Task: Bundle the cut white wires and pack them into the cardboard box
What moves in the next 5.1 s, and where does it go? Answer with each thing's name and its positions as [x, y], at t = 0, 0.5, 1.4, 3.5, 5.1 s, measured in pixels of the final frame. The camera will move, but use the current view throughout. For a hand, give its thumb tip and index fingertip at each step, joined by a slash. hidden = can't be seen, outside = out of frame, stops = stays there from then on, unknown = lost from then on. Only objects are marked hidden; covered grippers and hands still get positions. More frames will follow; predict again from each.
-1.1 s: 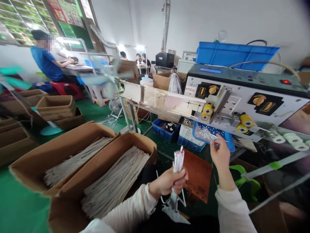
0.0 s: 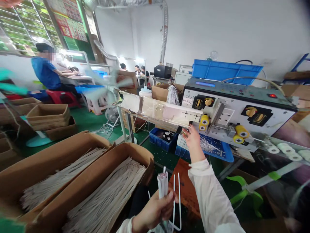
large bundle of cut white wires: [164, 201] [163, 199] [161, 199] [218, 130] [162, 228]
left hand: [173, 193]/[176, 202] [172, 191]/[175, 200] [170, 190]/[173, 199] [231, 116]/[240, 125] unknown
right hand: [191, 125]/[189, 125] [189, 128]/[188, 128] [190, 123]/[189, 121] [189, 178]/[188, 178] [206, 210]/[206, 216]

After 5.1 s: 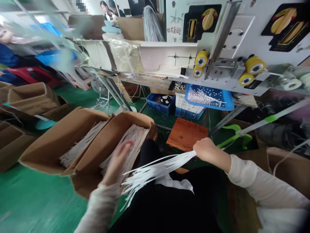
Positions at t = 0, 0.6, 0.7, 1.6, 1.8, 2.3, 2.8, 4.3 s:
large bundle of cut white wires: [162, 168] [174, 154] [173, 153] [171, 149] [171, 149] [161, 152] [156, 150] [172, 157]
right hand: [200, 153]/[200, 156] [196, 134]/[197, 115] [194, 133]/[197, 116] [183, 136]/[187, 133] [183, 135]/[186, 137] [179, 96]/[179, 92] [179, 73]/[181, 74] [177, 132]/[177, 118]

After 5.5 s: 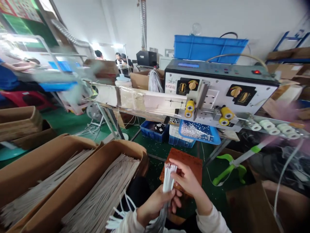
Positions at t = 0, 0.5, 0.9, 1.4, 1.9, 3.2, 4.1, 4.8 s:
large bundle of cut white wires: [166, 197] [165, 193] [163, 190] [162, 186] [163, 189] [148, 193] [146, 193] [142, 191]
small bunch of cut white wires: hidden hidden hidden hidden hidden [160, 110] [159, 110] [148, 165]
right hand: [170, 174]/[168, 160] [183, 172]/[180, 169] [183, 173]/[181, 173] [184, 176]/[181, 176] [183, 176]/[181, 178] [177, 140]/[174, 137] [173, 114]/[175, 112] [162, 170]/[161, 175]

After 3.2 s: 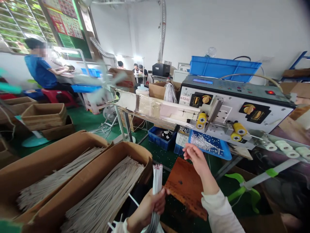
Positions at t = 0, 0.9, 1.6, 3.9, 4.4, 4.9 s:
large bundle of cut white wires: [156, 197] [154, 197] [152, 194] hidden hidden [172, 200]
small bunch of cut white wires: [173, 118] [173, 119] [163, 169] hidden hidden hidden
left hand: [165, 188]/[169, 193] [162, 187]/[166, 192] [162, 178]/[166, 183] unknown
right hand: [188, 149]/[184, 146] [185, 123]/[186, 122] [173, 175]/[172, 181] [194, 187]/[193, 191] stops

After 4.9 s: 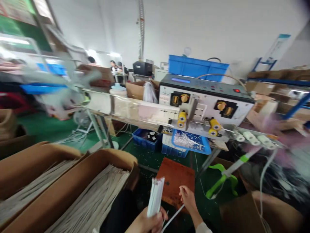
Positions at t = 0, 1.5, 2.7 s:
large bundle of cut white wires: [154, 207] [139, 208] [136, 210]
left hand: [161, 211]/[165, 218] [147, 202]/[152, 206] [144, 207]/[150, 211]
right hand: [181, 186]/[179, 189] [165, 137]/[165, 134] [167, 120]/[168, 117]

